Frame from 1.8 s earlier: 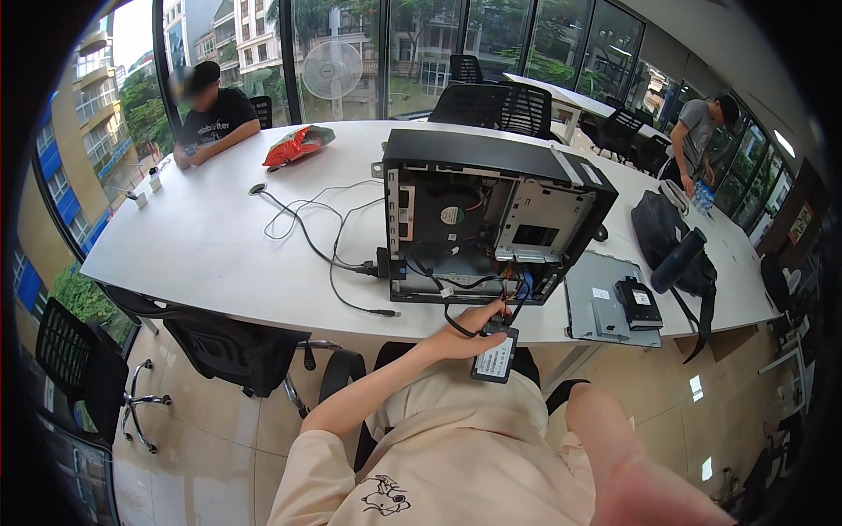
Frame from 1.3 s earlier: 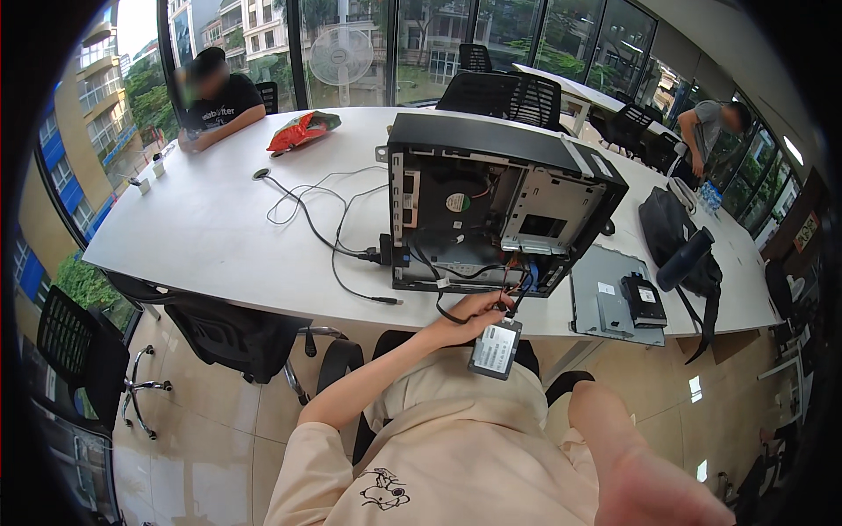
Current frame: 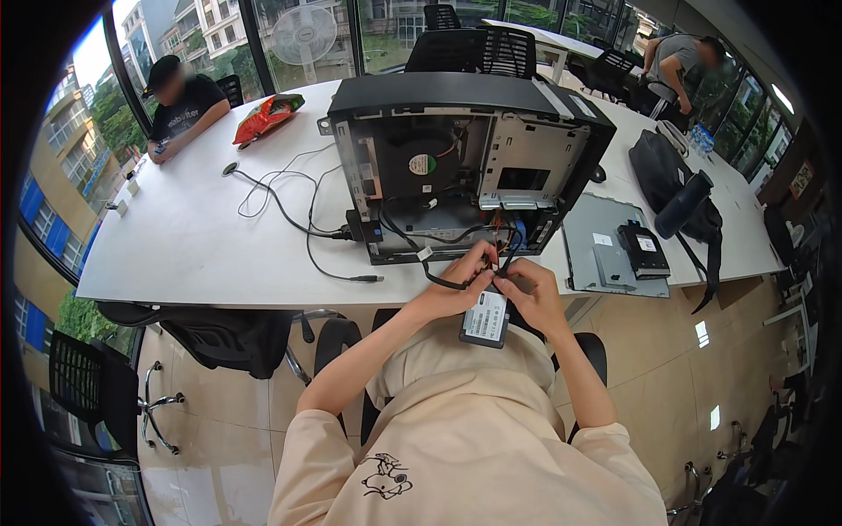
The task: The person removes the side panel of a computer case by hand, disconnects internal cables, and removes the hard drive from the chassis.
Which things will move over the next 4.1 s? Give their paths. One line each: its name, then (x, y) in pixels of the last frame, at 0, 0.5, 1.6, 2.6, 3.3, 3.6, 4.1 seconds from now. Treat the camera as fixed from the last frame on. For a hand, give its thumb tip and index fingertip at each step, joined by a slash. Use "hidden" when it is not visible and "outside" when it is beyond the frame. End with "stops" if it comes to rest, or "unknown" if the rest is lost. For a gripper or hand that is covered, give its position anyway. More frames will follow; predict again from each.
small SSD with white label: (484, 318) (488, 316) (513, 337) (612, 227) (599, 212) stops
power cable with multicolored wires: (496, 237) (497, 236) (494, 232) (496, 236) (497, 238) (496, 244) (487, 251)
left hand: (490, 275)/(493, 264) (493, 273)/(495, 261) (499, 273)/(498, 256) (501, 273)/(504, 273) (503, 274)/(505, 273) (510, 290)/(511, 276) (502, 292)/(502, 285)
right hand: (500, 283)/(505, 281) (513, 267)/(518, 261) (520, 346)/(514, 348) (614, 227)/(618, 220) (607, 220)/(606, 214) (552, 255)/(551, 250) (497, 272)/(492, 264)

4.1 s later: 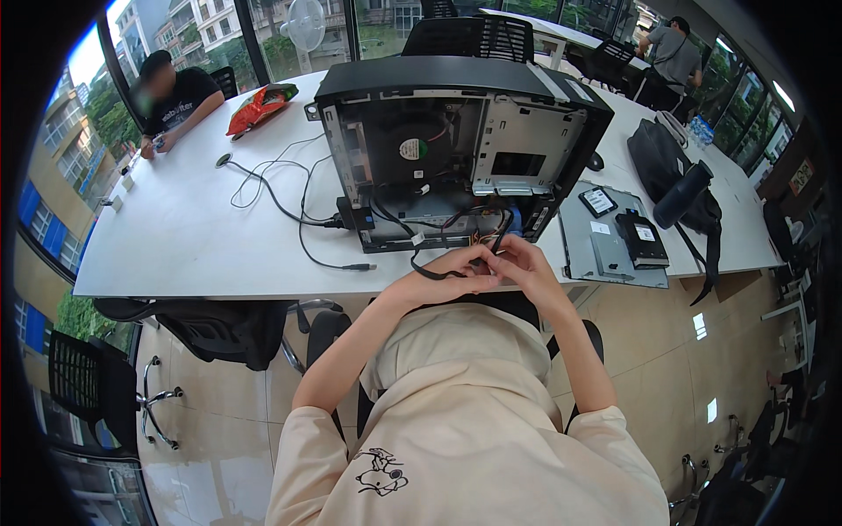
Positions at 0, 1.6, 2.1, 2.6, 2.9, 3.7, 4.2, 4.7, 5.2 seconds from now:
slim black optical drive: (642, 239) (642, 239) (642, 239) (642, 239) (642, 239) (642, 239) (642, 239) (639, 233) (620, 287)
black SATA cable with white tag: (416, 264) (382, 277) (395, 276) (428, 274) (424, 278) (407, 284) (413, 278) stops
short black SATA cable: (500, 237) (483, 265) stops
power cable with multicolored wires: (482, 239) (464, 243) stops
left hand: (497, 281)/(497, 274) (447, 320)/(451, 305) (459, 326)/(462, 307) (502, 306)/(496, 304) (484, 327)/(483, 316) (436, 323)/(439, 331) (448, 320)/(452, 334) (446, 309)/(451, 319) (450, 321)/(459, 318)

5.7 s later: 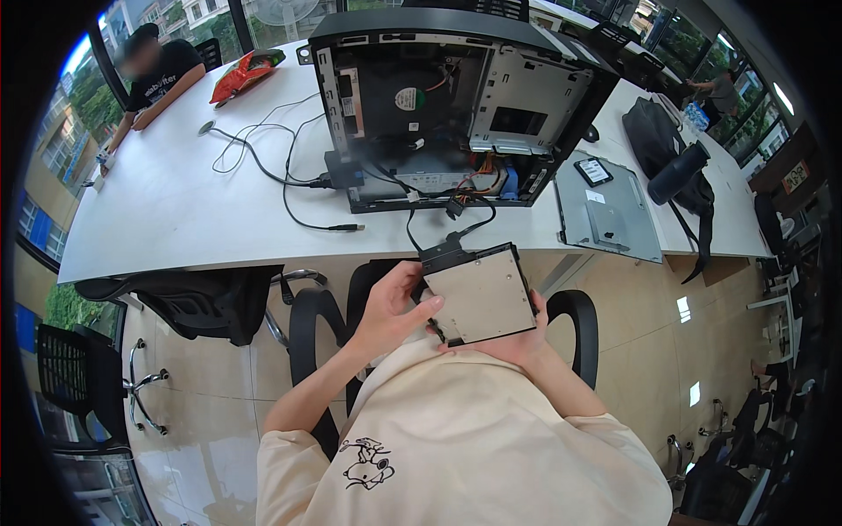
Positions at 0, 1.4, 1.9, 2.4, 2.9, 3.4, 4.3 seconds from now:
slim black optical drive: (479, 293) (461, 306) (483, 322) (482, 315) (481, 311) (488, 312) (500, 300)
left hand: (441, 304)/(436, 269) (437, 310)/(437, 288) (454, 327)/(457, 314) (455, 323)/(458, 308) (448, 317)/(449, 300) (450, 318)/(460, 286) (469, 357)/(485, 310)
right hand: (539, 287)/(461, 275) (495, 326)/(497, 299) unknown

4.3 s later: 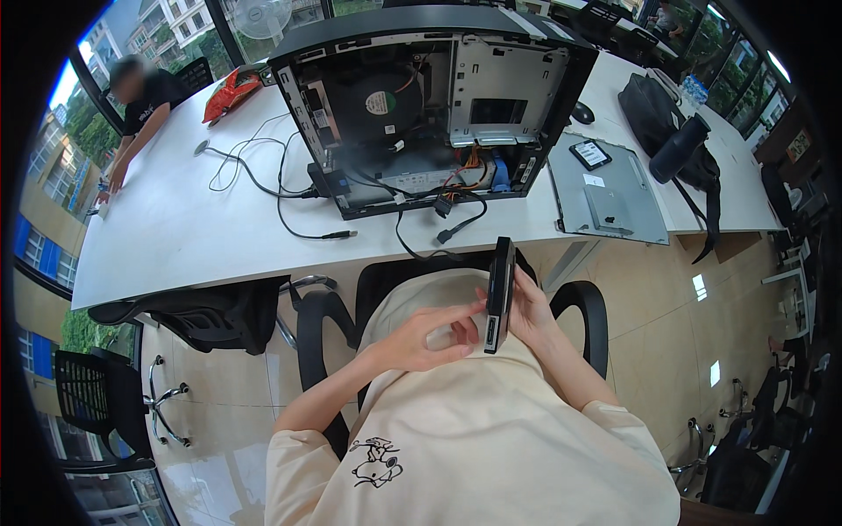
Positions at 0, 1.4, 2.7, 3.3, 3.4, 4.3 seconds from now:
slim black optical drive: (500, 295) (553, 235) (541, 234) stops
black SATA cable with white tag: (399, 234) (405, 196) (432, 209) stops
left hand: (469, 355)/(484, 307) (465, 246)/(457, 239) (497, 264)/(480, 260) (494, 268)/(476, 264) (494, 266)/(479, 266) (487, 278)/(474, 272)
right hand: (520, 265)/(500, 258) (562, 252)/(563, 213) (554, 251)/(553, 217) (559, 254)/(577, 215) stops

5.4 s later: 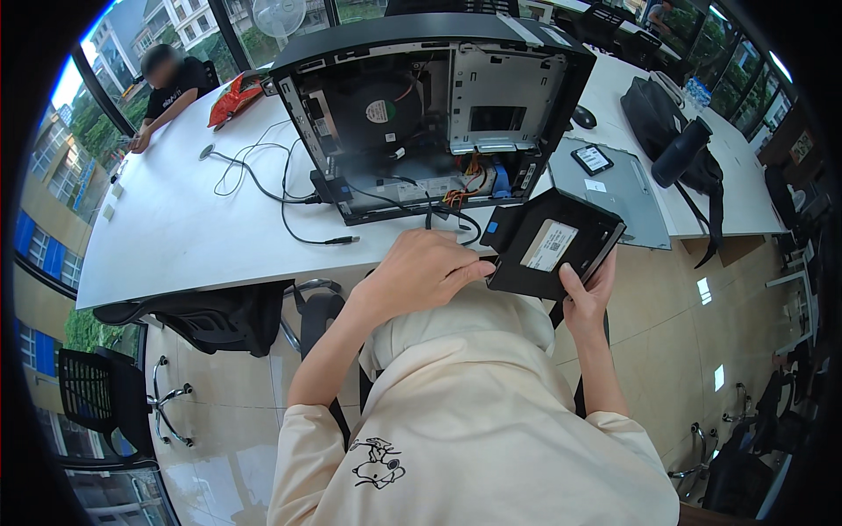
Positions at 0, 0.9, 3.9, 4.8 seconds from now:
slim black optical drive: (553, 246) (541, 248) (539, 267) (540, 242)
black SATA cable with white tag: (429, 217) (431, 223) (412, 225) (472, 244)
left hand: (487, 272)/(462, 274) (481, 280)/(450, 286) (491, 288)/(475, 273) (466, 246)/(456, 221)

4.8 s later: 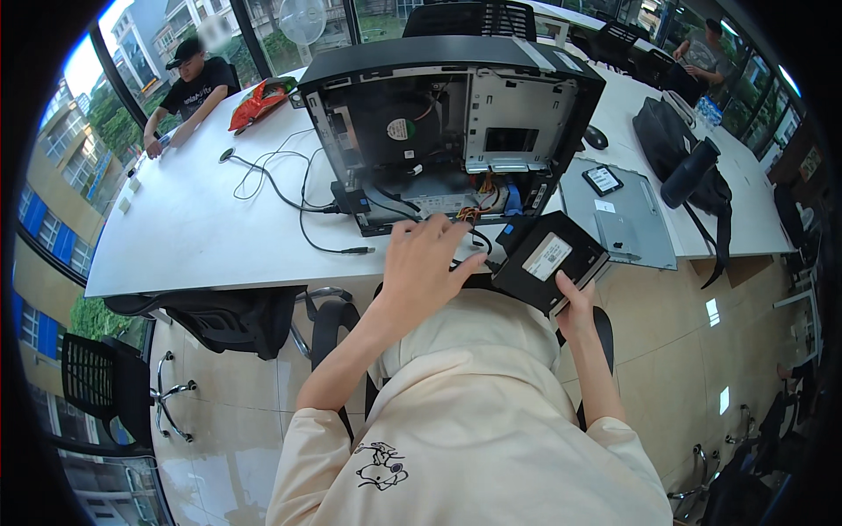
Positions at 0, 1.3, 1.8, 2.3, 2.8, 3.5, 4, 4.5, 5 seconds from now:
left hand: (477, 262)/(468, 237) (455, 234)/(462, 221) (473, 243)/(471, 233) (474, 248)/(469, 242) (490, 229)/(486, 231) (489, 241)/(480, 238) (488, 254)/(479, 246) (485, 252)/(476, 248) (489, 246)/(484, 242)
right hand: (556, 277)/(559, 252) (549, 271)/(547, 255) (553, 273)/(552, 258) (548, 273)/(548, 257) (559, 260)/(558, 240) (554, 267)/(555, 246) (548, 271)/(550, 253) (541, 272)/(541, 257) (553, 274)/(557, 255)

